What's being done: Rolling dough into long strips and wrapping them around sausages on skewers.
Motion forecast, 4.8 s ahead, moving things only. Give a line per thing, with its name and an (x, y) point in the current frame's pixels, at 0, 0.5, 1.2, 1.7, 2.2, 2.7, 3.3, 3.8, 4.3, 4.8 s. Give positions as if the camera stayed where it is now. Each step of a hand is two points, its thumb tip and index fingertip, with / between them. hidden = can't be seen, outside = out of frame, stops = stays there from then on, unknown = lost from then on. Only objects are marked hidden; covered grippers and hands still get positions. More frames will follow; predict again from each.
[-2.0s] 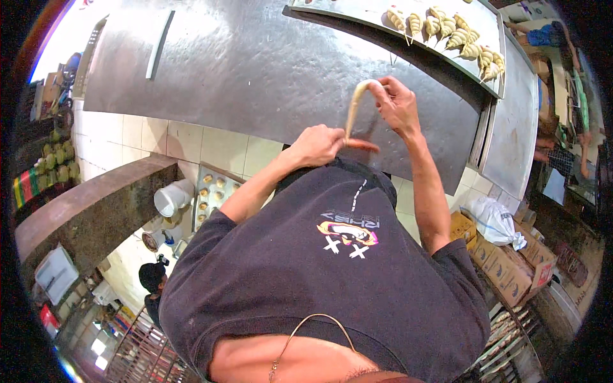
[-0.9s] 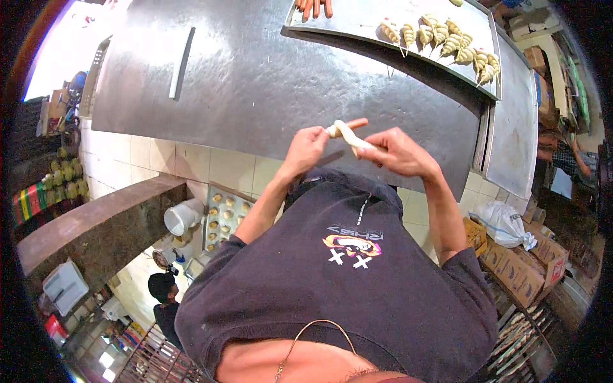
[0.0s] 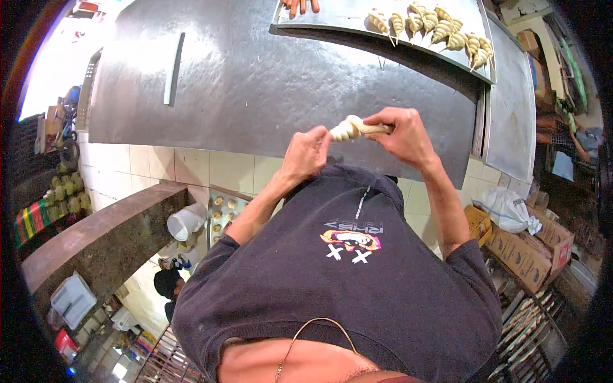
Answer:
skewered sausage: (354, 127) (360, 101) (394, 83) (374, 84) (387, 79) (400, 84) (410, 92) (405, 47) (389, 2) (389, 2)
piece of pale dough: (351, 127) (359, 101) (392, 83) (372, 85) (386, 80) (398, 85) (409, 94) (404, 48) (389, 3) (389, 3)
left hand: (333, 139)/(329, 148) (335, 122)/(340, 134) (362, 113)/(368, 111) (351, 117)/(359, 113) (365, 118)/(368, 108) (364, 117)/(355, 115) (388, 135)/(389, 142) (397, 84)/(399, 91) (369, 11)/(369, 16) outside
right hand: (371, 137)/(367, 124) (385, 109)/(380, 105) (390, 107)/(390, 97) (373, 116)/(371, 108) (369, 116)/(372, 107) (376, 112)/(382, 106) (390, 123)/(408, 125) (399, 95)/(407, 86) (408, 93)/(408, 88) outside

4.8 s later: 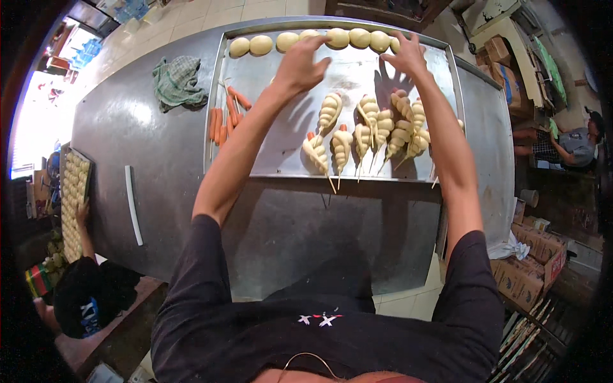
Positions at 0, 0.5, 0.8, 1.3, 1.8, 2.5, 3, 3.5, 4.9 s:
piece of pale dough: (398, 44) (394, 42) (394, 127) (347, 278) (336, 278) (333, 274) (332, 268) (342, 233) (337, 232)
piece of pale dough: (379, 40) (362, 35) (388, 101) (248, 246) stops
left hand: (329, 60)/(328, 41) (347, 51)/(358, 33) (376, 122)/(371, 84) (241, 252)/(238, 239) (264, 282)/(264, 276) (340, 280)/(333, 249) (326, 271)/(317, 242) (315, 212)/(294, 185) (305, 230)/(289, 206)
right hand: (383, 58)/(391, 35) (392, 41)/(398, 39) (390, 125)/(398, 99) (335, 285)/(335, 271) (308, 281)/(335, 250) (322, 270)/(347, 246) (330, 276)/(360, 249) (365, 214)/(398, 192) (384, 225)/(409, 209)

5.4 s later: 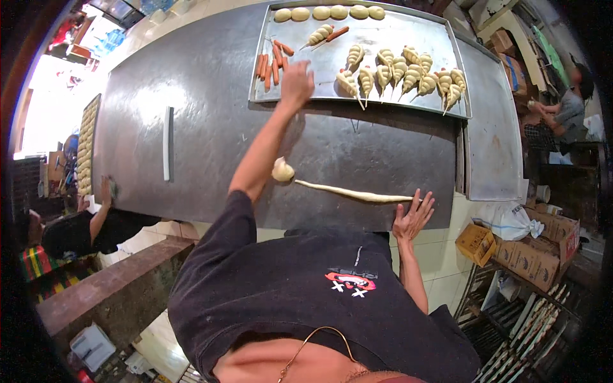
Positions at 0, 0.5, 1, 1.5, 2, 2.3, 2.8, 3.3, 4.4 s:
piece of pale dough: (356, 194) (356, 194) (360, 191) (366, 196) (376, 182) (359, 199) (353, 213) (343, 202) (356, 215)
skewered sausage: (337, 34) (329, 38) (283, 173) (321, 167) (351, 191) (345, 180) (348, 194) (348, 186) (359, 218)
left hand: (314, 74)/(309, 64) (319, 69)/(320, 66) (285, 194)/(288, 193) (310, 182)/(316, 184) (329, 194)/(327, 201) (331, 188)/(329, 195) (334, 201)/(331, 209) (327, 199)/(327, 212) (332, 225)/(326, 227)
right hand: (400, 204)/(419, 189) (399, 203)/(417, 191) (315, 188)/(317, 177) (322, 186)/(323, 182) (373, 186)/(379, 181) (364, 205)/(367, 200) (361, 224)/(362, 214) (362, 225)/(358, 218) (373, 201)/(371, 193)

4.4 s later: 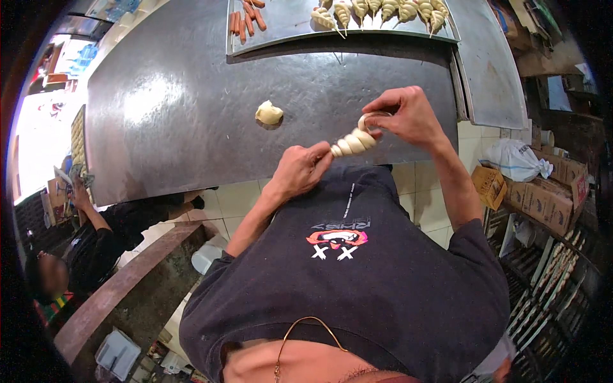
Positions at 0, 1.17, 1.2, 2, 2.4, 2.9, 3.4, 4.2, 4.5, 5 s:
piece of pale dough: (355, 141) (334, 76) (335, 76) (348, 92) (327, 71) (301, 11) stops
piece of pale dough: (269, 113) (269, 113) (269, 113) (269, 113) (269, 113) (269, 113) (296, 114) (338, 92) (348, 137) (343, 116)
skewered sausage: (358, 141) (333, 74) (335, 74) (348, 89) (327, 69) (301, 11) stops
left hand: (331, 156)/(324, 160) (345, 129)/(342, 110) (344, 129)/(341, 111) (339, 141)/(347, 146) (336, 110)/(340, 110) (306, 35)/(301, 34) (309, 129)/(308, 122) (303, 140)/(304, 137) (294, 133)/(298, 132) (342, 114)/(336, 93)
right hand: (370, 121)/(368, 114) (346, 114)/(349, 105) (347, 114)/(350, 105) (341, 124)/(361, 125) (330, 92)/(349, 96) (339, 74)/(340, 70) (322, 82)/(322, 80) (302, 82)/(322, 51) (324, 168)/(342, 126) (331, 122)/(343, 96)

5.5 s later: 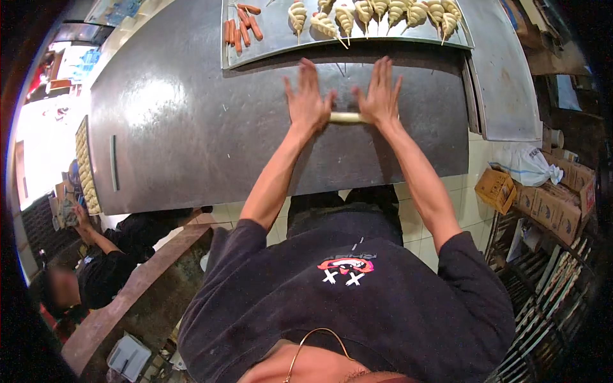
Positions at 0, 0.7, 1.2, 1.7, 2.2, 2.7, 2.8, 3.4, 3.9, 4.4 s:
piece of pale dough: (345, 117) (343, 125) (343, 112) (344, 162) (340, 124) (341, 158) (341, 158) (341, 158) (353, 163) (361, 159)
skewered sausage: (245, 34) (245, 34) (245, 34) (245, 34) (245, 34) (249, 33) (250, 33) (251, 149) (288, 140) (305, 129)
left hand: (335, 99)/(312, 73) (316, 119)/(294, 92) (292, 82)/(257, 72) (304, 156)/(280, 133) (308, 153)/(292, 128) (252, 26)/(255, 18) (252, 24)/(256, 18) (265, 161)/(263, 152) (295, 162)/(299, 158) (300, 147)/(303, 150)
right hand: (351, 94)/(380, 69) (360, 119)/(385, 90) unknown

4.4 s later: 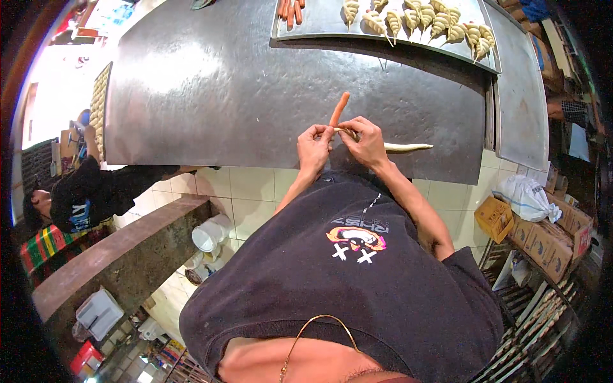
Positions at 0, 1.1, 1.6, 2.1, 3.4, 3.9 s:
piece of pale dough: (387, 146) (382, 124) (365, 142) (361, 132) (388, 110) (376, 87)
skewered sausage: (339, 109) (393, 163) (368, 141) (362, 125) (390, 107) (375, 81)
left hand: (330, 126)/(332, 130) (365, 153)/(359, 162) (346, 141)/(339, 155) (336, 136)/(332, 148) (359, 128)/(364, 142) (364, 130)/(367, 120)
right hand: (342, 134)/(341, 125) (392, 122)/(399, 126) (373, 149)/(376, 142) (377, 150)/(377, 145) (372, 135)/(374, 126) (373, 128)/(379, 115)

